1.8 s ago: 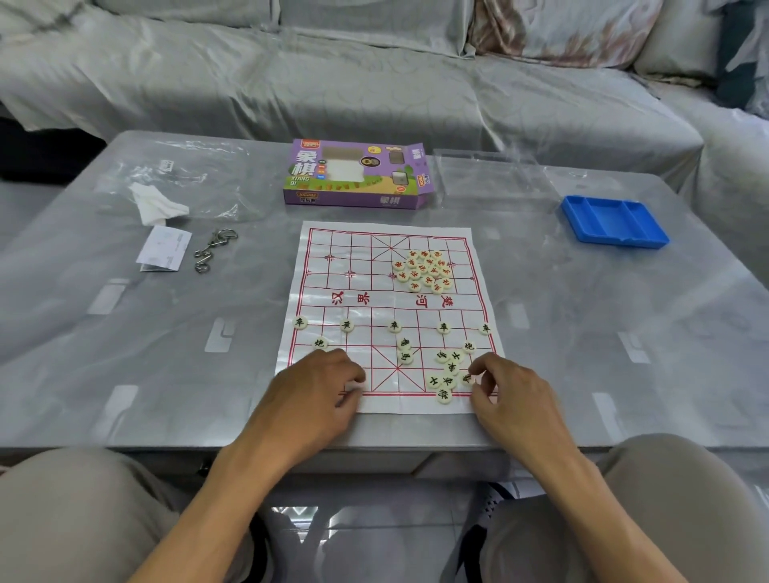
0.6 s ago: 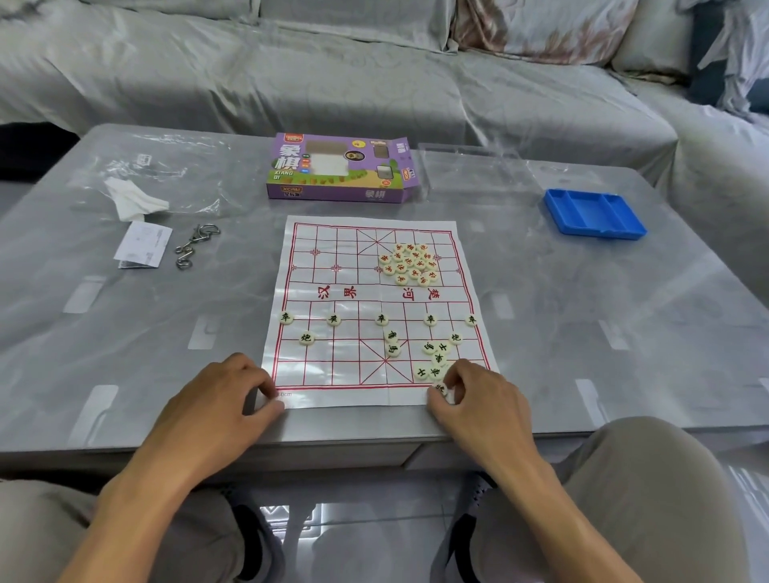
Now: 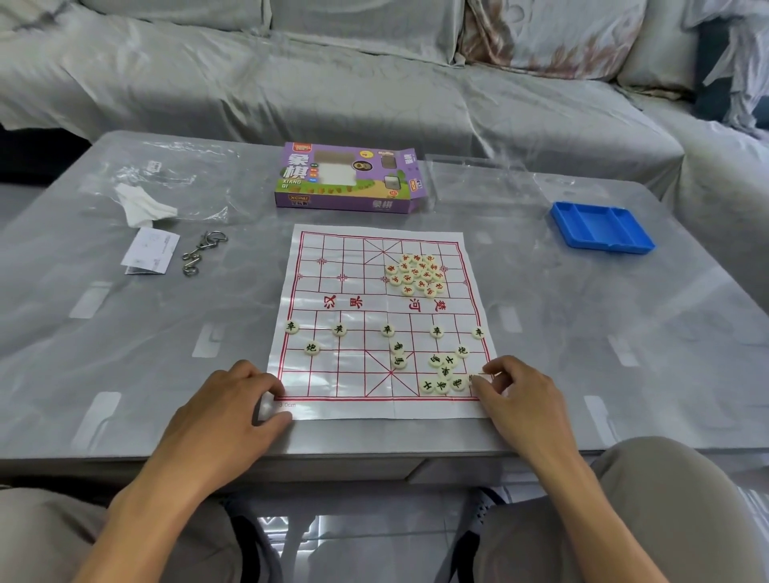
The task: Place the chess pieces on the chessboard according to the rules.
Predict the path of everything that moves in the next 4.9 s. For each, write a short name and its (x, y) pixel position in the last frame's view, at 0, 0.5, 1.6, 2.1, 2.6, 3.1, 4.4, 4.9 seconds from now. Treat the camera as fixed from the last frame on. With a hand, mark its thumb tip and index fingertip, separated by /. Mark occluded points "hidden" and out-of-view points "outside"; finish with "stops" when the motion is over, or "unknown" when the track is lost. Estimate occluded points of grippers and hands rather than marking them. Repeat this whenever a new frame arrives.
black elephant chess piece: (398, 347) (398, 347) (399, 353) (397, 364) stops
left hand: (294, 402)/(291, 386) (291, 404)/(287, 381) (291, 386)/(296, 381) stops
right hand: (476, 373)/(483, 369) (465, 392)/(464, 375) (398, 364)/(399, 347) (433, 350)/(440, 330) (433, 361)/(434, 348) (397, 373)/(394, 344) (405, 366)/(409, 353) (417, 361)/(434, 355)

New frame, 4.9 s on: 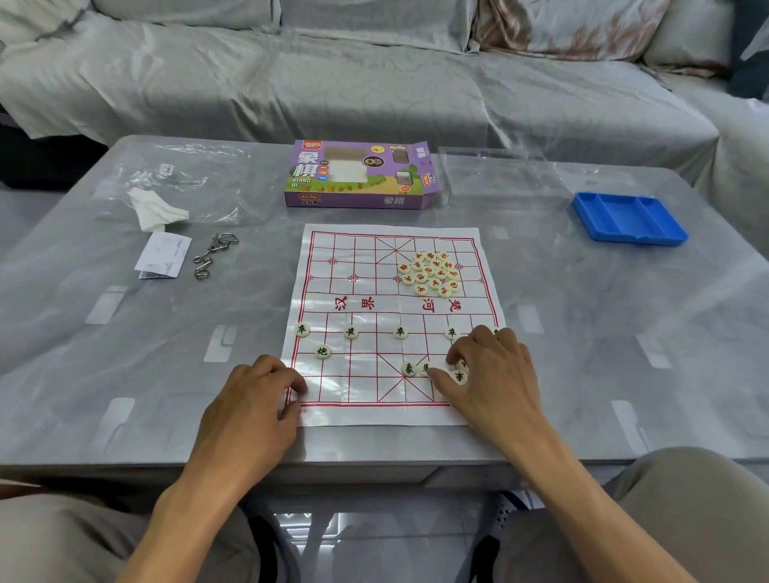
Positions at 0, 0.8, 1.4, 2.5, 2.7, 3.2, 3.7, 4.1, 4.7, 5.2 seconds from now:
black chariot chess piece: hidden hidden (465, 396) (464, 393) (463, 393) (466, 399) (442, 397) (293, 395) (288, 402) (288, 402)
black advisor chess piece: hidden hidden (447, 393) (409, 386) stops
left hand: (300, 390)/(306, 381) (302, 390)/(306, 379) (302, 390)/(306, 381) (303, 391)/(306, 380) (303, 390)/(306, 379) (297, 398)/(299, 379) (292, 403)/(289, 372) (284, 404)/(282, 371) (284, 401)/(283, 363) (288, 402)/(290, 371)
right hand: (431, 365)/(449, 358) (443, 372)/(457, 368) (442, 388)/(445, 375) (460, 392)/(456, 374) (450, 391)/(454, 380) (452, 397)/(447, 381) (423, 407)/(421, 387) (281, 406)/(279, 385) (284, 413)/(278, 384) (398, 407)/(391, 405)

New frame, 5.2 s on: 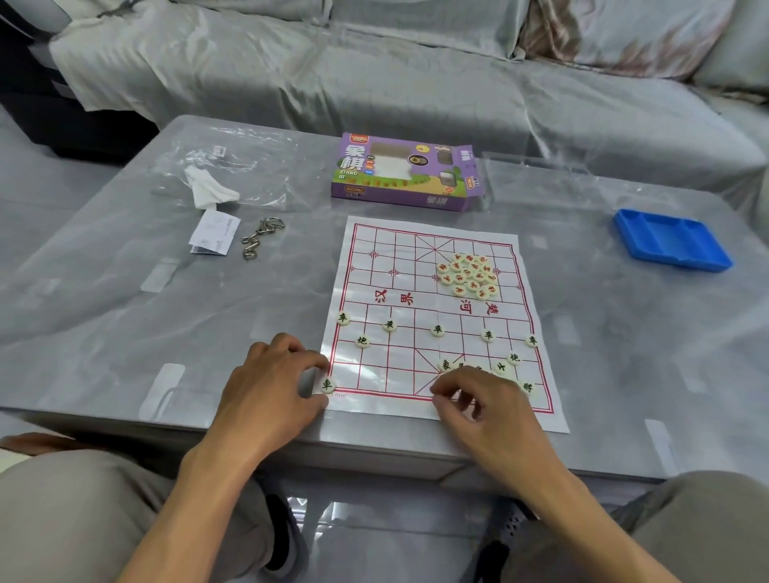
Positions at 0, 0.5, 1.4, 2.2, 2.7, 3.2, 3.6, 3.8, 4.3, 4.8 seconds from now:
right hand: (438, 400)/(431, 398) (445, 392)/(439, 373) (494, 363)/(490, 340) (539, 379)/(533, 370) (525, 392)/(519, 369) (523, 384)/(520, 361) (528, 384)/(523, 361) (525, 385)/(524, 361) (500, 380)/(506, 368) (501, 386)/(499, 373)

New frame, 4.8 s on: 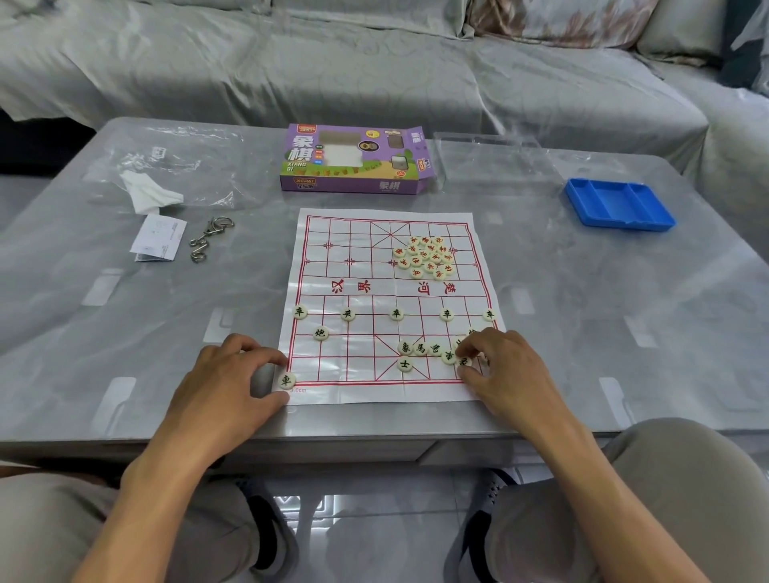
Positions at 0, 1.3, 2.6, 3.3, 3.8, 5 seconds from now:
black elephant chess piece: (465, 361) (319, 379) (348, 378) stops
black horse chess piece: (421, 349) (421, 349) (421, 349) (419, 350) (371, 349) (317, 380)
right hand: (460, 362)/(458, 350) (318, 386)/(312, 368) (349, 384)/(342, 360) (419, 350)/(410, 343) (372, 357)/(368, 339) (349, 384)/(348, 360)

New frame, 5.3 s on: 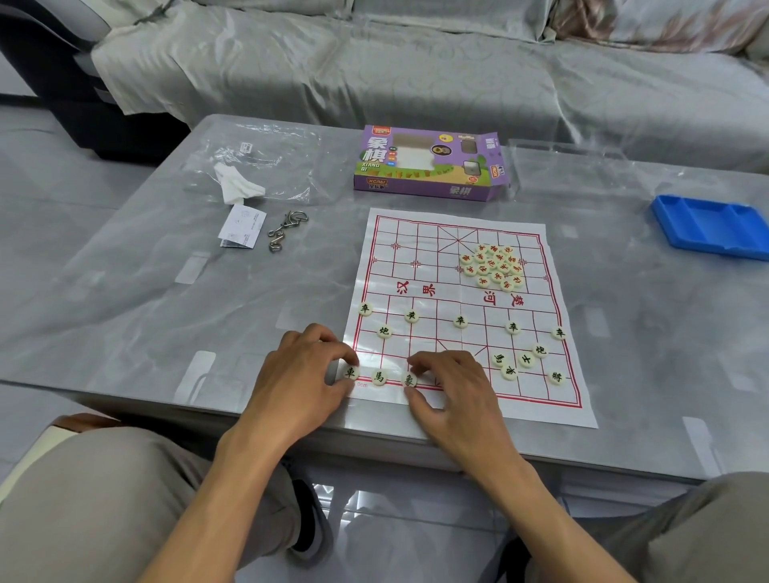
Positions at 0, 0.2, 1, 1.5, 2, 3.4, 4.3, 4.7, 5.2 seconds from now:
black advisor chess piece: (469, 374) (469, 374) (469, 374) (470, 375) (460, 366) (457, 350) stops
left hand: (357, 372)/(360, 354) (358, 372)/(359, 352) (436, 370)/(443, 364) (447, 358)/(453, 359) (453, 362)/(454, 364) (461, 375)/(465, 354) (453, 368)/(458, 350) (425, 360)/(442, 368) (400, 343)/(422, 344)
right hand: (411, 389)/(411, 363) (411, 390)/(411, 365) (488, 376)/(484, 366) (471, 378)/(471, 366) (474, 371)/(462, 357) (536, 356)/(543, 328) (505, 370)/(507, 355) (508, 372)/(505, 354) (454, 362)/(457, 346)

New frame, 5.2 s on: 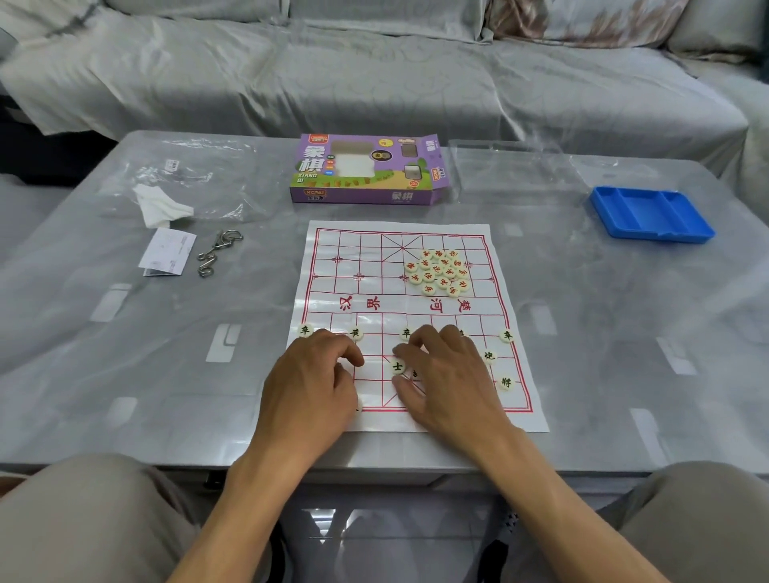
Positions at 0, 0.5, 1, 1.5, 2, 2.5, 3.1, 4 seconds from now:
black advisor chess piece: (398, 365) (382, 402) stops
black general chess piece: (506, 383) (506, 383) (506, 383) (506, 383) (506, 383) (505, 382) (410, 406) (412, 408)
left hand: (336, 367)/(359, 366) (323, 367)/(351, 360) (347, 377)/(371, 364) (353, 387)/(385, 367) (348, 384)/(383, 359) (351, 386)/(383, 362) (365, 378)/(384, 360) (378, 383)/(389, 367)
right hand: (399, 379)/(402, 361) (378, 409)/(387, 401) (432, 367)/(432, 342) (501, 353)/(491, 332) (505, 383)/(510, 364) (496, 384)/(499, 371) (412, 410)/(406, 394) (471, 366)/(469, 354)

